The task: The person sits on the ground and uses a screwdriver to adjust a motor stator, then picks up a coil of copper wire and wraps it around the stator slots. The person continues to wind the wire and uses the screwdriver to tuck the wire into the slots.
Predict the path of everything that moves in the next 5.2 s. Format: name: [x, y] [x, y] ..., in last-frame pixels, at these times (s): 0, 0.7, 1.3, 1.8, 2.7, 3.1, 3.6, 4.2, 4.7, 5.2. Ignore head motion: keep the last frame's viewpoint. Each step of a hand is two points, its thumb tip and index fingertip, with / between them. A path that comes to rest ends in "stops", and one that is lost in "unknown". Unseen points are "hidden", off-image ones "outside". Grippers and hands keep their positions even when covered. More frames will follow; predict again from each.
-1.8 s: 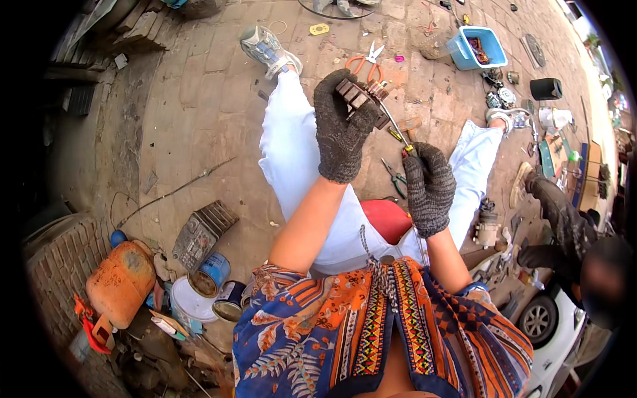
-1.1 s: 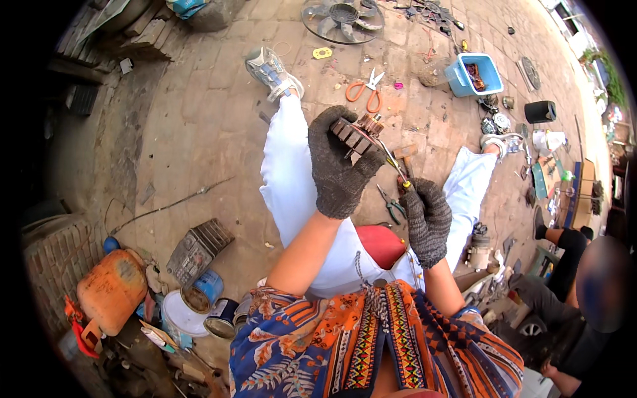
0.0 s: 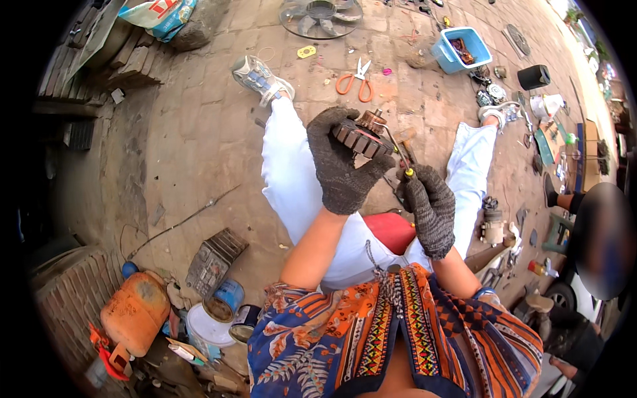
motor armature with copper windings: [362, 136] [362, 139] [359, 138] [366, 139] [363, 140] [363, 140] [360, 138] [360, 140] [381, 128] [396, 128]
thin screwdriver with bent tip: [402, 159] [405, 160] [397, 159] [403, 159] [408, 159] [410, 159] [405, 159] [405, 162] [419, 149] [418, 134]
left hand: [396, 161]/[343, 116] [389, 160]/[341, 113] [359, 139]/[347, 113] [371, 148]/[351, 114] [373, 154]/[364, 107] [391, 170]/[359, 115] [391, 164]/[353, 117] [390, 163]/[356, 122] [387, 126]/[369, 96] [397, 102]/[403, 111]
right hand: [410, 180]/[405, 172] [419, 179]/[423, 167] [408, 177]/[401, 173] [412, 174]/[418, 158] [420, 175]/[424, 159] [423, 175]/[427, 161] [421, 181]/[424, 163] [420, 187]/[426, 169] [426, 166]/[424, 162] [423, 158]/[419, 153]

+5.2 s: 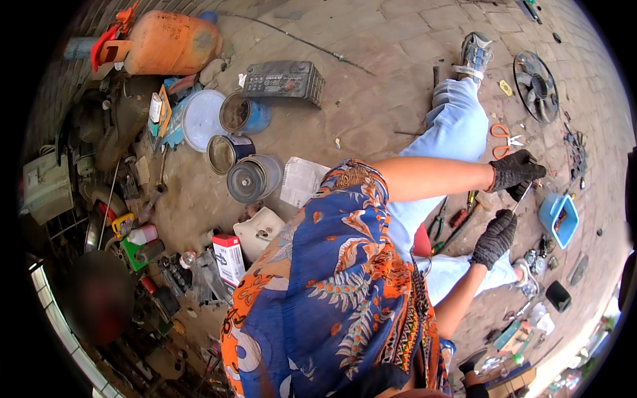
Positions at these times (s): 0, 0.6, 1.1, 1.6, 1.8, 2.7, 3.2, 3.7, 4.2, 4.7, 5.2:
motor armature with copper windings: [521, 182] [507, 196] [506, 203] [503, 209] [508, 203] [504, 176] [494, 177] [503, 174] stops
thin screwdriver with bent tip: [518, 203] [496, 216] [493, 222] [498, 231] [500, 230] [484, 229] [489, 229] [494, 222] [505, 213] [508, 217] [512, 218]
left hand: [540, 173]/[534, 181] [519, 162]/[520, 195] [521, 168]/[507, 192] [518, 181]/[511, 201] [520, 177]/[510, 196] [513, 156]/[527, 191] [505, 146]/[517, 189] [509, 147]/[528, 191] [512, 154]/[524, 187] [513, 156]/[523, 190] [512, 159]/[522, 196]
right hand: [505, 216]/[502, 212] [482, 225]/[485, 226] [480, 230]/[486, 230] [489, 238]/[491, 237] [489, 237]/[492, 236] [474, 244]/[479, 240] [478, 249]/[480, 242] [486, 243]/[487, 235] [493, 235]/[497, 226] [500, 238]/[509, 232] [508, 237]/[516, 231]

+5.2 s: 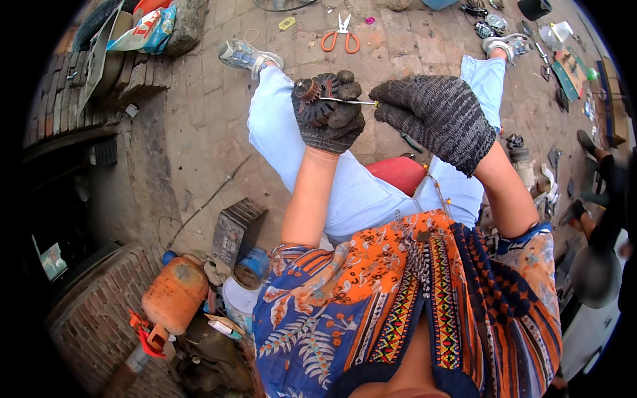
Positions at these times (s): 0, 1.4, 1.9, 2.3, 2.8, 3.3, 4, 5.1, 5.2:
motor armature with copper windings: [317, 99] [361, 120] [372, 120] [296, 106] [295, 107] [304, 104] [313, 128] [307, 150] [304, 155]
thin screwdriver with bent tip: [362, 102] hidden hidden [361, 130] [413, 72] [367, 134] stops
left hand: [303, 82]/[347, 73] [325, 92]/[372, 91] [351, 103]/[388, 105] [273, 98]/[320, 73] [271, 105]/[318, 71] [268, 108]/[318, 76] [275, 130]/[324, 101] [268, 147]/[313, 119] [267, 150]/[310, 123]
right hand: [386, 113]/[385, 95] [403, 97]/[394, 92] [400, 91]/[386, 84] [404, 136]/[397, 119] [429, 98]/[426, 86] [396, 151]/[407, 142] [409, 167]/[415, 158] [401, 107]/[392, 113] [404, 108]/[397, 116]

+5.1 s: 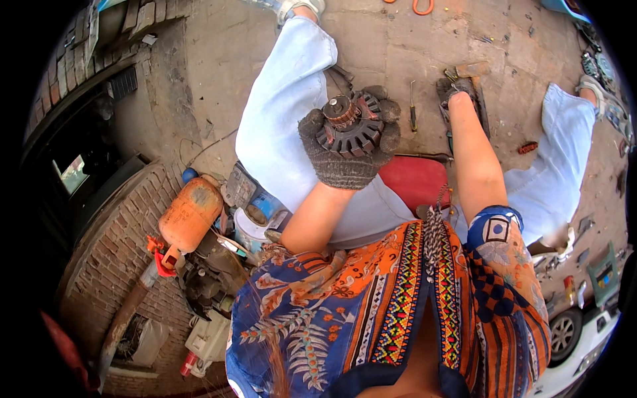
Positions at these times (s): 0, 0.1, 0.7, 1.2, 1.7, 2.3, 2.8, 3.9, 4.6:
motor armature with copper windings: [349, 122] [345, 128] [361, 136] [342, 160] [357, 163] [368, 112] [364, 114] [352, 81] [365, 90]
large screwdriver with yellow and black handle: [452, 77] [452, 77] [452, 77] [452, 77] [462, 84] [415, 153] [266, 317] [288, 323] [286, 323]
left hand: [306, 112]/[362, 89] [304, 115]/[358, 93] [318, 111]/[361, 106] [307, 127]/[341, 125] [324, 117]/[359, 114] [319, 95]/[377, 75] [326, 108]/[354, 97] [305, 74]/[350, 38] [335, 75]/[369, 66]
right hand: [458, 74]/[447, 77] [461, 76]/[451, 80] [459, 74]/[444, 73] [454, 117]/[440, 118] [467, 89]/[459, 87] [449, 121]/[439, 118] [428, 180]/[428, 168] [433, 166]/[433, 153] [422, 158]/[418, 145]

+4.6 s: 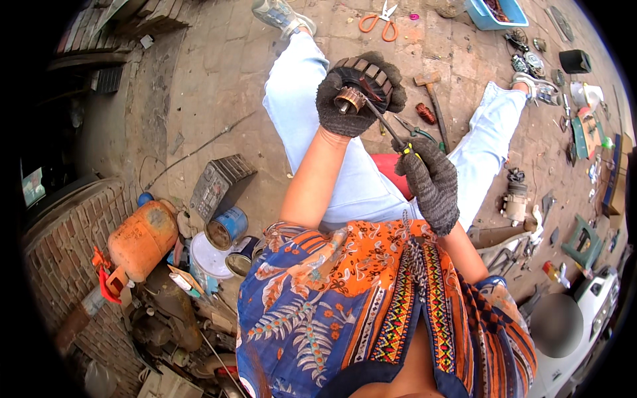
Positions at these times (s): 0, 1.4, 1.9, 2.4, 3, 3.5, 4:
motor armature with copper windings: [358, 87] [387, 140] [387, 141] [411, 148] [420, 114] [395, 109] [393, 106]
large screwdriver with yellow and black handle: [397, 140] [433, 171] [439, 170] [458, 159] [444, 105] [430, 106] [414, 144]
left hand: [334, 68]/[363, 67] [389, 170]/[404, 140] [390, 171]/[401, 148] [407, 166]/[421, 144] [418, 143]/[424, 106] [372, 86]/[391, 90] [378, 84]/[391, 77]
right hand: [407, 158]/[402, 149] [423, 190]/[432, 182] [425, 191]/[435, 187] [459, 184]/[467, 175] [421, 126]/[437, 113] [443, 124]/[441, 109] [431, 160]/[433, 155]

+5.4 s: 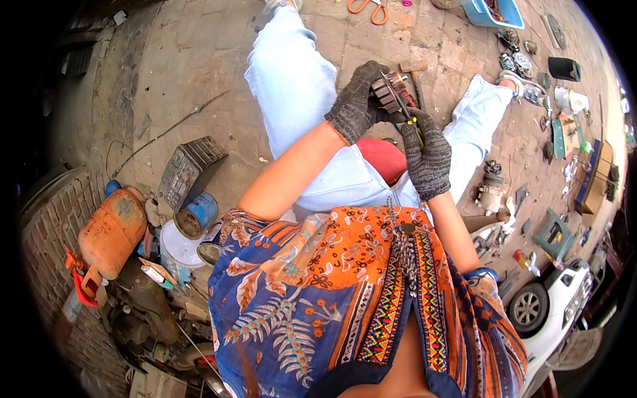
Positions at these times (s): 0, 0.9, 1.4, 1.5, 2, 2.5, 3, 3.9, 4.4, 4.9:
motor armature with copper windings: [394, 93] [374, 93] [375, 88] [374, 89] [377, 95] [372, 96] [376, 92] [370, 90] [373, 91] [380, 99]
large screwdriver with yellow and black handle: [407, 114] [402, 123] [399, 112] [397, 110] [399, 116] [407, 125] [403, 123] [422, 110] [389, 60] [389, 60]
left hand: [374, 60]/[376, 85] [397, 120]/[377, 75] [376, 80]/[376, 65] [362, 67]/[375, 66] [355, 70]/[374, 70] [353, 59]/[388, 78] [359, 60]/[382, 75] [348, 72]/[365, 67] [374, 87]/[378, 64] [391, 112]/[389, 68]
right hand: [405, 130]/[414, 119] [395, 141]/[407, 140] [395, 131]/[406, 128] [393, 130]/[403, 125] [397, 134]/[403, 121] [405, 143]/[411, 123] [401, 142]/[409, 128] [421, 130]/[425, 121] [386, 106]/[400, 92] [398, 109]/[397, 99]

